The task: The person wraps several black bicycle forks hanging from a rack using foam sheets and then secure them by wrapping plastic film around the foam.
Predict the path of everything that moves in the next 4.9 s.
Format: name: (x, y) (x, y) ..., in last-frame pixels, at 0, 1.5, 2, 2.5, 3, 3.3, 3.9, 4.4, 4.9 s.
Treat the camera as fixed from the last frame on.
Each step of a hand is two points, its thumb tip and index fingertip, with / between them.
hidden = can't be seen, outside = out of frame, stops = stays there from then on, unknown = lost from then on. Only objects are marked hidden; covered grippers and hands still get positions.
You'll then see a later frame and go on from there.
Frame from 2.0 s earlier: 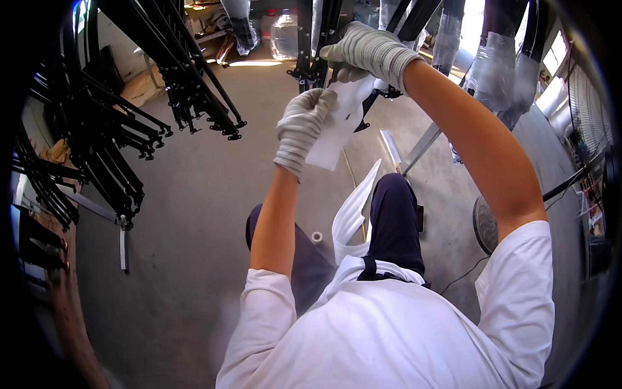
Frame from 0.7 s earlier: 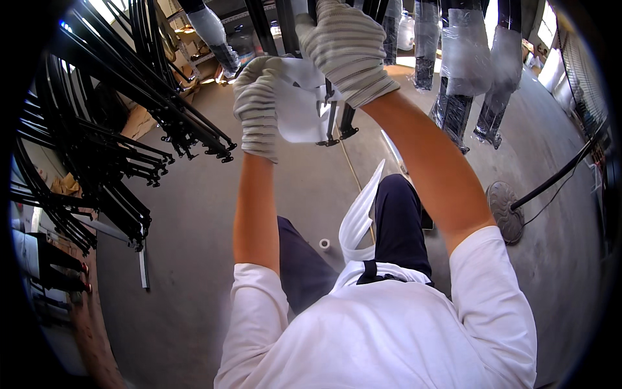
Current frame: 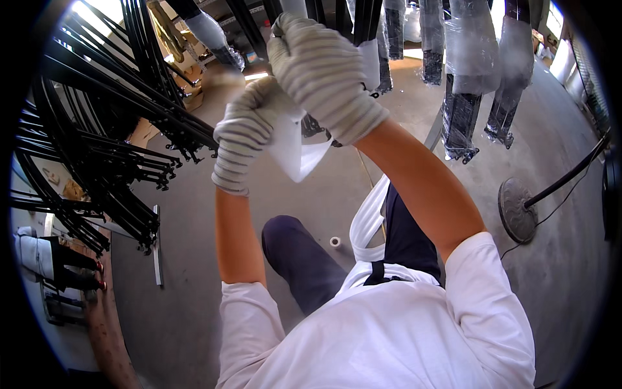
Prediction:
white foam strip: (290, 141) (305, 171) (313, 198) (314, 180) (317, 190) (313, 180) (283, 148) (271, 153) (267, 143)
black bicycle fork: (272, 34) (259, 15) (287, 60) (290, 58) (287, 58) (286, 61) (282, 37) (265, 27) (260, 26)
left hand: (288, 99)/(286, 85) (315, 136)/(312, 129) (341, 146)/(339, 126) (317, 130)/(312, 120) (313, 120)/(303, 115) (299, 107)/(296, 111) (273, 68)/(271, 64) (266, 73)/(272, 61) (271, 69)/(270, 61)
right hand: (271, 38)/(281, 26) (279, 46)/(296, 47) (291, 56)/(308, 52) (300, 66)/(317, 64) (287, 76)/(306, 80) (286, 78)/(307, 83) outside (304, 74)/(289, 51) (301, 63)/(296, 55)

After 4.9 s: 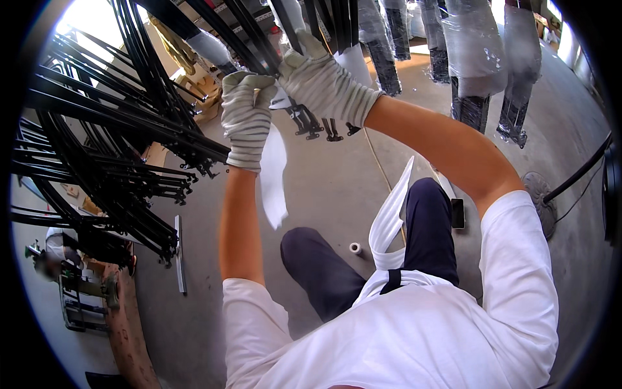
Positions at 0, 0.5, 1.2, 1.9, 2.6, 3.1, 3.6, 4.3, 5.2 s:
white foam strip: (274, 160) (300, 92) (323, 83) (315, 141) (336, 90) (295, 140) (324, 115) (330, 119) (314, 149)
bundle of black bicycle forks: (345, 39) (345, 39) (345, 39) (345, 39) (361, 45) (365, 55) (386, 82) (385, 66) (364, 44)
black bicycle fork: (255, 44) (276, 41) (290, 37) (269, 36) (306, 34) (313, 22) (347, 27) (367, 45) (333, 39)
left hand: (271, 86)/(269, 78) (295, 84)/(295, 69) (306, 67)/(307, 64) (280, 80)/(287, 74) (306, 66)/(300, 57) (323, 80)/(318, 72) (330, 75)/(327, 67) (338, 84)/(343, 69) (330, 82)/(333, 59)
right hand: (301, 77)/(295, 69) (315, 76)/(314, 71) (331, 26)/(335, 17) (293, 42)/(313, 20) (365, 38)/(348, 40) (308, 40)/outside (341, 19)/outside (358, 22)/outside (342, 56)/(326, 63)

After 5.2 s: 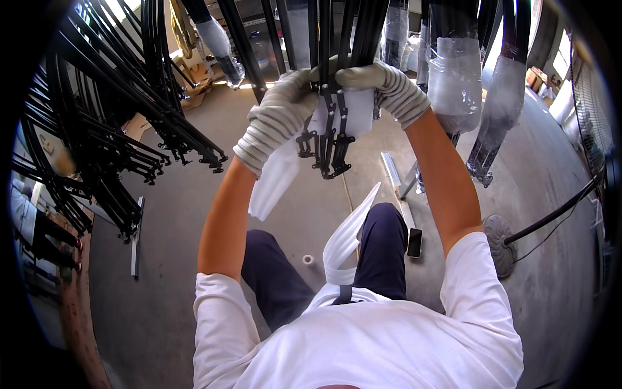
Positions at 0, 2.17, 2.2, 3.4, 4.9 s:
white foam strip: (287, 156) (388, 166) (393, 168) (381, 135) (349, 104)
bundle of black bicycle forks: (355, 68) (373, 51) (373, 50) (359, 76) (347, 70)
black bicycle fork: (328, 58) (338, 50) (337, 49) (320, 61) (313, 54)
left hand: (315, 96)/(322, 76) (397, 110)/(386, 74) (408, 113)/(394, 74) (336, 120)/(309, 99) (324, 87)/(340, 79)
right hand: (331, 75)/(316, 78) (367, 64)/(347, 53) (372, 66)/(351, 53) (358, 99)/(344, 66) (393, 73)/(394, 60)

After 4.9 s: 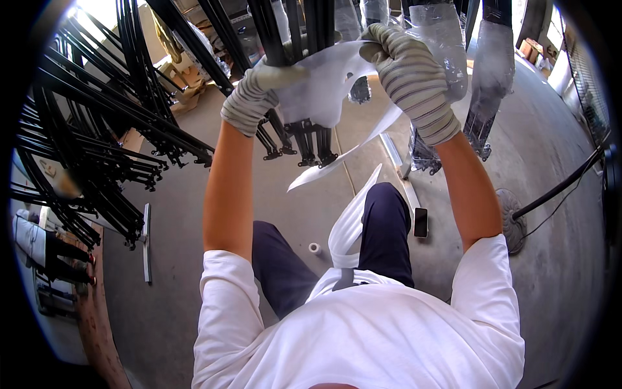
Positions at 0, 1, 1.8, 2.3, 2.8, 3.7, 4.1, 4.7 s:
white foam strip: (326, 88) (326, 88) (326, 89) (325, 90) (318, 91) (312, 93) (297, 161) (285, 212)
bundle of black bicycle forks: (319, 53) (327, 49) (347, 44) (341, 44) (331, 45) (351, 42) (341, 47) (326, 33)
black bicycle fork: (282, 44) (290, 36) (295, 30) (296, 33) (289, 35) (319, 29) (306, 39) hidden
black bicycle fork: (238, 53) (238, 53) (238, 53) (238, 53) (238, 53) (238, 53) (238, 53) (214, 80)
left hand: (296, 74)/(315, 64) (305, 52)/(316, 47) (283, 45)/(317, 47) (284, 54)/(302, 48) (269, 52)/(282, 46) (292, 62)/(282, 50) (321, 123)/(303, 106) (285, 132)/(274, 119)
right hand: (368, 50)/(368, 37) (349, 42)/(337, 22) (358, 35)/(343, 24) (346, 26)/(344, 17) (330, 10)/(324, 17) outside outside (185, 57)/(187, 46)

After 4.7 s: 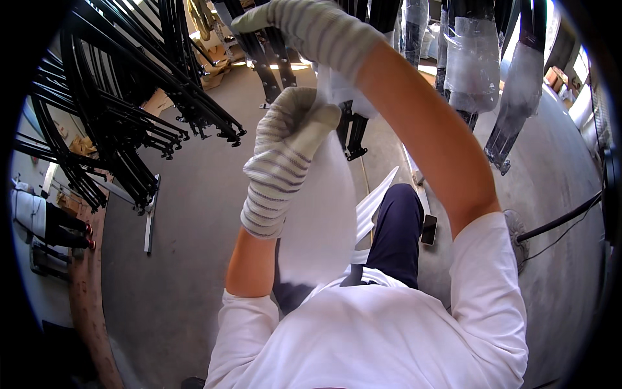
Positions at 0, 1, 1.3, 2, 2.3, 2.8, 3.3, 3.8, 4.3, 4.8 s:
white foam strip: (321, 190) (294, 143) (285, 144) (301, 134) (323, 139) (305, 164) (283, 175) (303, 172) (308, 155) (297, 132)
black bicycle fork: (267, 49) (249, 44) (249, 44) (249, 44) (249, 44) (267, 60) (262, 75) (273, 70) (277, 80) (290, 64)
left hand: (334, 110)/(323, 97) (282, 113)/(279, 104) (257, 120)/(259, 119) (275, 104)/(277, 84) (306, 113)/(300, 93) (298, 112)/(301, 121) (279, 134)/(284, 126) (288, 128)/(281, 122) (301, 113)/(299, 121) (279, 113)/(276, 102)
right hand: (247, 19)/(247, 10) (324, 110)/(311, 123) (319, 126)/(303, 113) (313, 133)/(316, 118) (320, 78)/(314, 69) (247, 25)/(248, 30) (327, 112)/(322, 97) (249, 46)/(255, 49) (261, 53)/(262, 56) (260, 50)/(278, 57)

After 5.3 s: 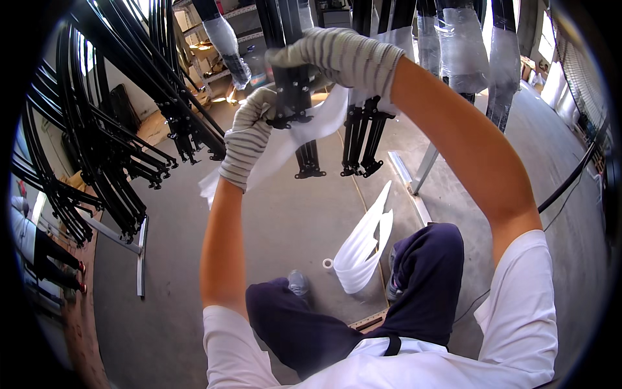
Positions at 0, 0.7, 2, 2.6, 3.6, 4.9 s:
white foam strip: (287, 141) (299, 145) (376, 61) (343, 70) (326, 63) (335, 144)
bundle of black bicycle forks: (389, 29) (389, 29) (369, 25) (349, 28) (372, 19) (367, 58)
black bicycle fork: (364, 19) (364, 19) (353, 14) (327, 10) (350, 8) hidden
black bicycle fork: (288, 68) (290, 39) (339, 1) (308, 9) (335, 4) hidden
black bicycle fork: hidden hidden (264, 8) (264, 8) (264, 8) (254, 65)
left hand: (275, 109)/(280, 93) (282, 69)/(287, 65) outside/(387, 4) (316, 4)/(323, 11) (315, 38)/(303, 51) (321, 127)/(317, 146)
right hand: (281, 68)/(286, 77) (343, 96)/(339, 101) (425, 39)/(427, 36) (346, 13)/outside (386, 27)/(373, 21) (239, 32)/(254, 43)

